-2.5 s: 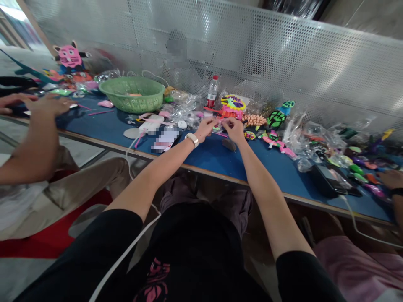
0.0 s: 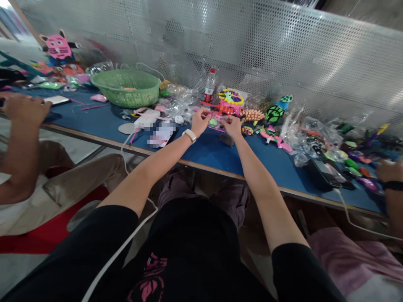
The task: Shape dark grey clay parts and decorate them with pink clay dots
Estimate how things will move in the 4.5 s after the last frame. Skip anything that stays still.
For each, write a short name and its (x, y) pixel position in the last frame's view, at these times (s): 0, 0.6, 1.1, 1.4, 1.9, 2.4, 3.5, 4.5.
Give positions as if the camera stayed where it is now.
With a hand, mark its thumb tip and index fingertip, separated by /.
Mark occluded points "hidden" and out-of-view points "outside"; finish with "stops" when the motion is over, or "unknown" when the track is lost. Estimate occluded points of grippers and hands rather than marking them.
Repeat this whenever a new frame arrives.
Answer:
left hand: (210, 115)/(210, 115) (215, 119)/(212, 119) (212, 117)/(211, 118) (213, 118)/(212, 120) (218, 119)/(213, 120) (215, 119)/(211, 122) (215, 117)/(213, 119) (211, 118)/(216, 119)
right hand: (217, 120)/(218, 121) (216, 119)/(214, 121) (219, 120)/(216, 120) (216, 122)/(213, 122) (222, 121)/(226, 120) (215, 118)/(223, 120) (213, 114)/(218, 114) (220, 112)/(224, 114)

